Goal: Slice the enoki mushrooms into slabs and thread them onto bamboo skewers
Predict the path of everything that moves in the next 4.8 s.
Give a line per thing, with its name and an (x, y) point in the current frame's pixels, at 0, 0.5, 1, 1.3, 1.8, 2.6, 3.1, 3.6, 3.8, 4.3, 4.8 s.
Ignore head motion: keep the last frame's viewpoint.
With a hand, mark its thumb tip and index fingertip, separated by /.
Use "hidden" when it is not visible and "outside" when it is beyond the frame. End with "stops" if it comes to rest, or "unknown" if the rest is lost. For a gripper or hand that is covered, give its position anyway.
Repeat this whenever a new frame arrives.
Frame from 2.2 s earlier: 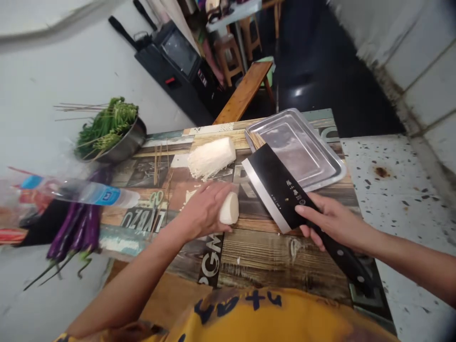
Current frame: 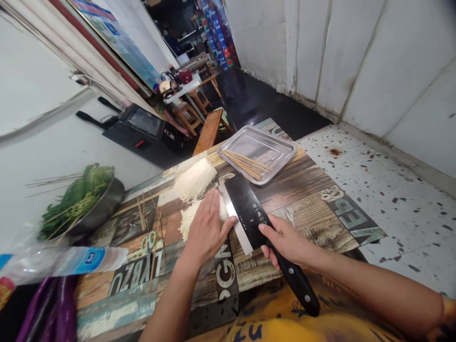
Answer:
black-handled cleaver: (254, 222) (250, 219) (244, 220) (233, 214) (230, 226) (159, 231) (141, 271) (238, 193) (246, 204) (242, 209) (239, 214)
enoki mushroom bunch: (205, 214) (203, 213) (202, 214) (199, 214) (196, 216) (198, 212) (198, 212) (198, 212) (195, 211) stops
enoki mushroom slab: hidden hidden hidden hidden hidden (117, 228) (118, 289) (128, 283) stops
left hand: (233, 218)/(220, 191) (234, 219)/(220, 191) (235, 219)/(218, 191) (231, 215)/(214, 189) (227, 216)/(209, 190) (156, 217)/(143, 191) (140, 260)/(137, 247) (175, 222)/(160, 208) (217, 203)/(201, 187) (213, 211)/(205, 192) (213, 211)/(205, 191)
right hand: (257, 226)/(258, 230) (250, 223)/(252, 226) (246, 226)/(247, 229) (238, 224)/(238, 225) (225, 232)/(227, 231) (148, 244)/(161, 241) (136, 277)/(140, 278) (239, 200)/(248, 202) (249, 208)/(256, 212) (244, 213)/(248, 217) (242, 218)/(246, 223)

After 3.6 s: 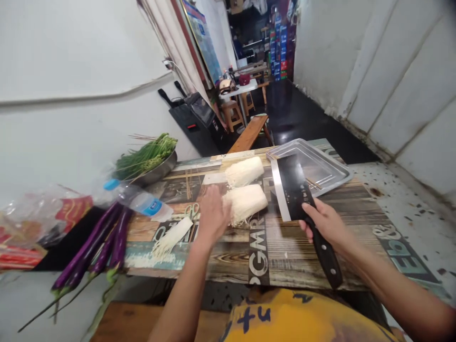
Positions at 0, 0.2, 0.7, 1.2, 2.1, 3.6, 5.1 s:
black-handled cleaver: (298, 198) (296, 210) (292, 213) (287, 217) (286, 219) (264, 213) (213, 227)
enoki mushroom bunch: (245, 201) (243, 200) (240, 199) (241, 200) (240, 200) (234, 199) (233, 200)
left hand: (227, 203)/(217, 187) (267, 200)/(255, 181) (260, 206)/(257, 187) (260, 206)/(257, 186) (262, 207)/(258, 186) (260, 203)/(249, 183) (191, 220)/(187, 214)
right hand: (300, 204)/(304, 209) (301, 215)/(304, 221) (294, 217)/(296, 223) (291, 221)/(292, 227) (288, 224)/(289, 228) (264, 217)/(263, 218) (216, 230)/(218, 232)

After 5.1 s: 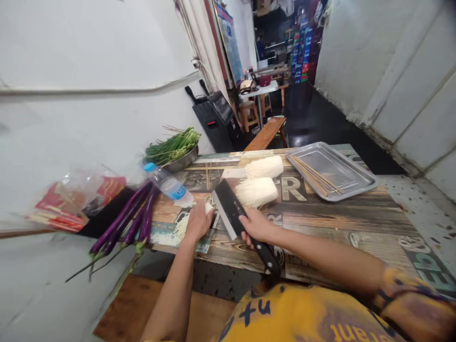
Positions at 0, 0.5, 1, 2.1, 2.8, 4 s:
black-handled cleaver: (236, 216) (318, 212) (313, 219) (307, 220) (305, 218) (288, 212)
enoki mushroom bunch: (256, 193) (262, 190) (274, 196) (272, 196) (271, 195) (261, 195)
left hand: (212, 208)/(208, 203) (276, 204)/(269, 174) (283, 210)/(277, 179) (285, 208)/(280, 185) (287, 209)/(281, 186) (287, 204)/(274, 182)
right hand: (238, 219)/(240, 220) (321, 218)/(324, 223) (317, 224)/(318, 229) (311, 225)/(311, 229) (309, 224)/(309, 226) (289, 216)/(288, 216)

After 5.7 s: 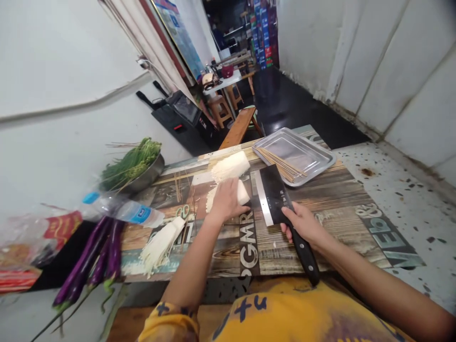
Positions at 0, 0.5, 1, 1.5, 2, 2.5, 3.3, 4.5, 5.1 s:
black-handled cleaver: (278, 202) (270, 211) (269, 215) (269, 215) (270, 215) (269, 216) (262, 210) (222, 193) (183, 230)
enoki mushroom bunch: (229, 197) (236, 199) (236, 199) (235, 200) (235, 200) (234, 201) (228, 201) hidden (221, 203)
enoki mushroom slab: hidden hidden hidden hidden hidden hidden hidden (160, 204) (152, 247)
left hand: (248, 206)/(240, 179) (249, 209)/(246, 183) (252, 208)/(245, 184) (252, 208)/(245, 184) (253, 208)/(246, 184) (253, 208)/(245, 184) (253, 207)/(243, 184) (221, 169)/(197, 147) (175, 224)/(168, 218)
right hand: (280, 208)/(285, 213) (274, 216)/(275, 220) (273, 220)/(273, 224) (274, 221)/(275, 226) (274, 220)/(274, 225) (274, 222)/(274, 226) (266, 219)/(265, 220) (219, 197)/(223, 198) (184, 229)/(186, 231)

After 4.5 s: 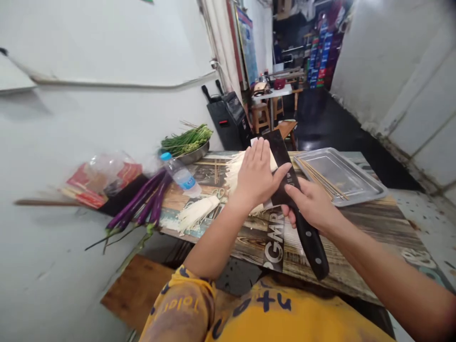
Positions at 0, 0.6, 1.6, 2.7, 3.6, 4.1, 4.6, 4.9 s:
black-handled cleaver: (285, 182) (224, 206) (321, 223) (306, 221) (305, 221) (305, 221) (303, 220) (301, 211)
enoki mushroom slab: (246, 173) (190, 211) (198, 211) stops
left hand: (289, 163)/(269, 140) (211, 200)/(205, 193) (277, 210)/(279, 188) (285, 208)/(283, 188) (285, 207)/(284, 188) (284, 207)/(283, 189) stops
right hand: (282, 185)/(284, 188) (224, 206)/(226, 207) (321, 229)/(322, 230) (309, 226)/(309, 230) (309, 226)/(308, 229) (308, 228)/(308, 231) (306, 227)/(306, 229) (303, 220)/(303, 223)

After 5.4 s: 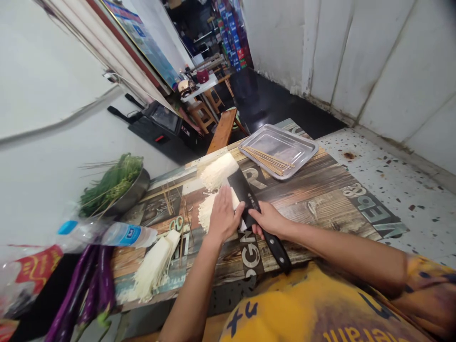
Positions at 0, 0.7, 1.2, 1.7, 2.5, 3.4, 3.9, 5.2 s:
black-handled cleaver: (247, 206) (232, 214) (164, 260) (218, 228) (259, 202) (255, 205) (255, 205) (248, 202)
enoki mushroom slab: hidden (200, 208) (118, 269) (142, 269) (159, 260) stops
right hand: (250, 213)/(249, 215) (227, 214)/(230, 218) (157, 259)/(161, 266) (225, 232)/(230, 232) (266, 208)/(267, 210) (262, 210)/(262, 213) (262, 210)/(263, 213) (254, 209)/(255, 214)

